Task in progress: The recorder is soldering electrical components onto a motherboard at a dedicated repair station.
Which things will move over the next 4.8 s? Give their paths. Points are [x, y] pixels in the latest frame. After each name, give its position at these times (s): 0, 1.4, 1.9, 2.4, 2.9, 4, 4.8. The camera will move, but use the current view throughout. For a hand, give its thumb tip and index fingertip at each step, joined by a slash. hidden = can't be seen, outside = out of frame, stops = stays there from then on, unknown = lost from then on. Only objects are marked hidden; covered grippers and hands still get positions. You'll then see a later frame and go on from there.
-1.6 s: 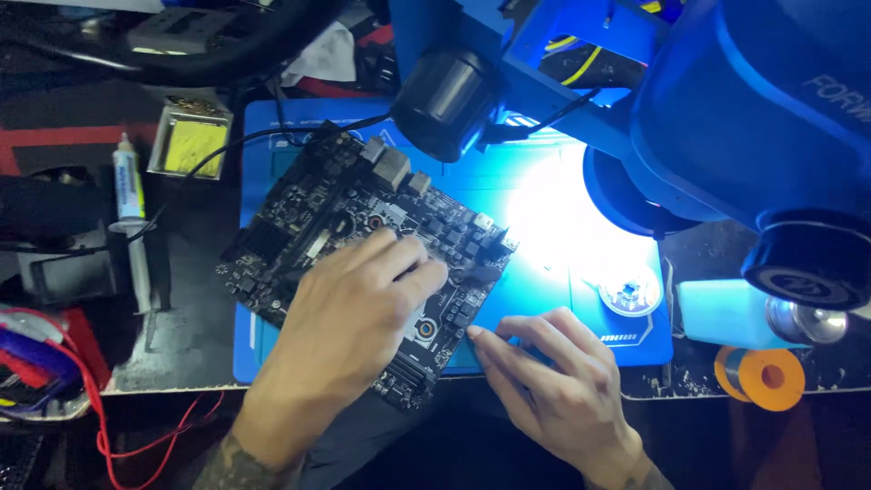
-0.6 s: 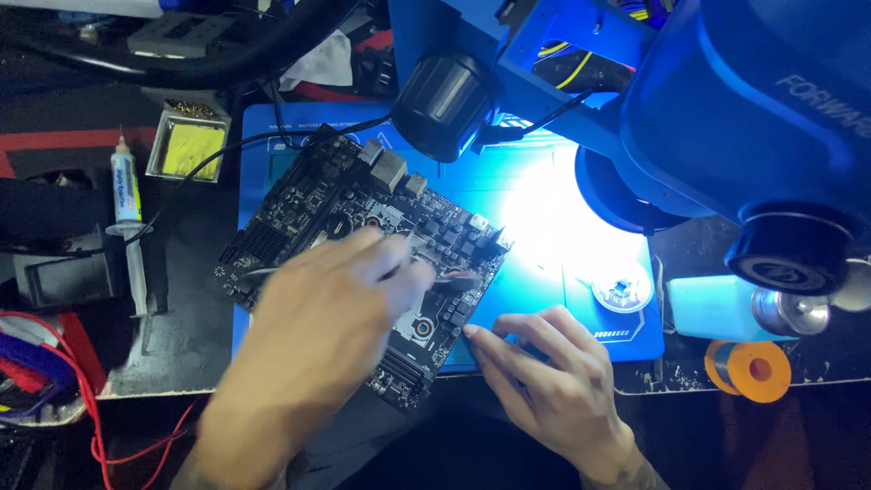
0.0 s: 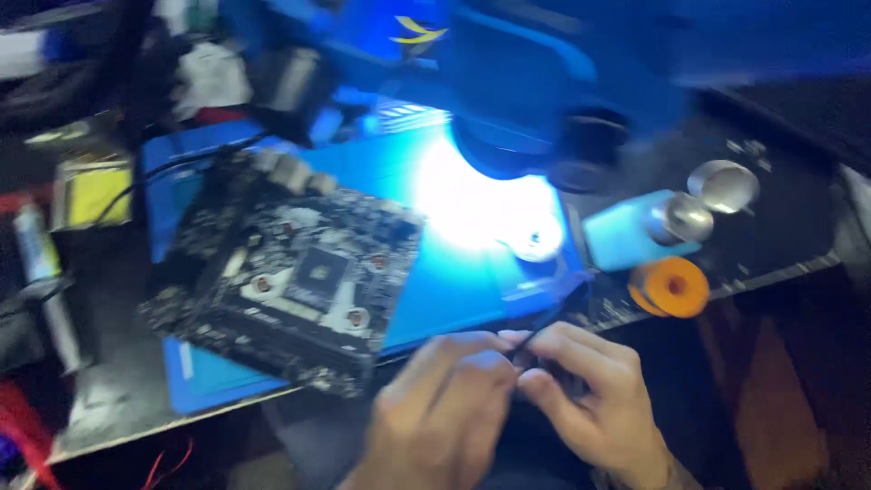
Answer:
small brush with pinkish head: [536, 331] [652, 173] stops
curved metal tweezers: [580, 245] [580, 245] [580, 245] [580, 245] [632, 349] [428, 303] [429, 285]
left hand: [494, 378]/[501, 354] [619, 316]/[582, 328] [583, 335]/[573, 340] [590, 346]/[565, 357] [612, 366]/[648, 323] [436, 300]/[419, 279] [436, 287]/[419, 265]
right hand: [525, 371]/[521, 341] [716, 285]/[728, 284] [604, 320]/[616, 295] [576, 307]/[596, 277] [659, 413]/[674, 384] [477, 301]/[495, 299] [471, 297]/[490, 297]

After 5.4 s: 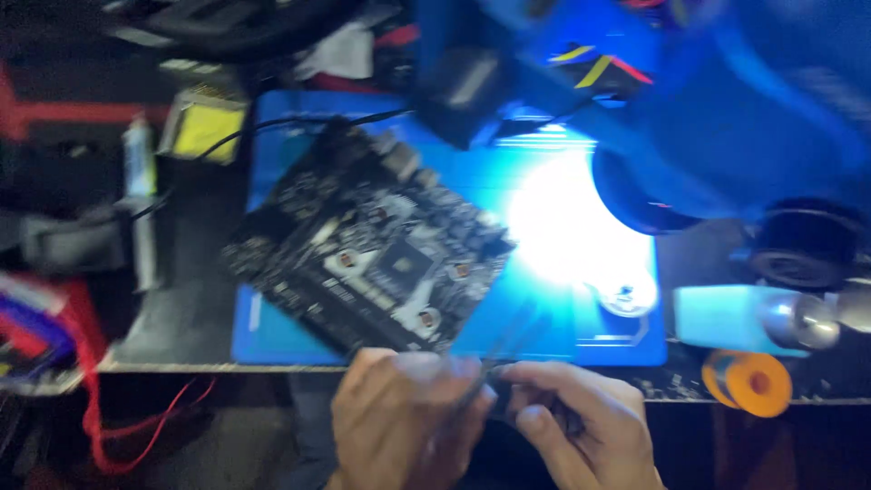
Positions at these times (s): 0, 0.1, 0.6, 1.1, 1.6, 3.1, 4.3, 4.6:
curved metal tweezers: [480, 376] [486, 397] [403, 376] [434, 374] [538, 328] [536, 367] stops
flux syringe with yellow and white label: [142, 201] [142, 201] [142, 201] [120, 336] [104, 481] [359, 302] stops
left hand: [481, 377]/[465, 353] [469, 411]/[443, 397] [119, 305]/[74, 297] [31, 433]/[10, 419] outside [185, 285]/[302, 326] [180, 289]/[292, 330] [193, 284]/[299, 329]
right hand: [519, 393]/[518, 365] [488, 414]/[472, 376] [397, 391]/[392, 383] [421, 386]/[419, 372] [529, 342]/[517, 339] [513, 364]/[546, 385] stops

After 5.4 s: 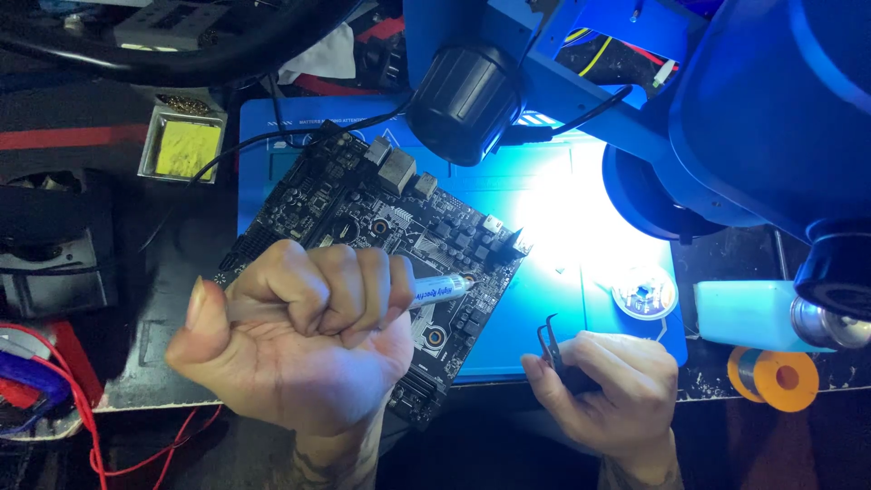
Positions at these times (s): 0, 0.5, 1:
curved metal tweezers: [554, 354] [560, 348] [601, 376]
flux syringe with yellow and white label: [367, 298] [370, 300] [421, 409]
left hand: [186, 286]/[305, 337] [111, 382]/[288, 365] outside
right hand: [529, 353]/[563, 372] [538, 349]/[570, 366] [588, 387]/[593, 390]

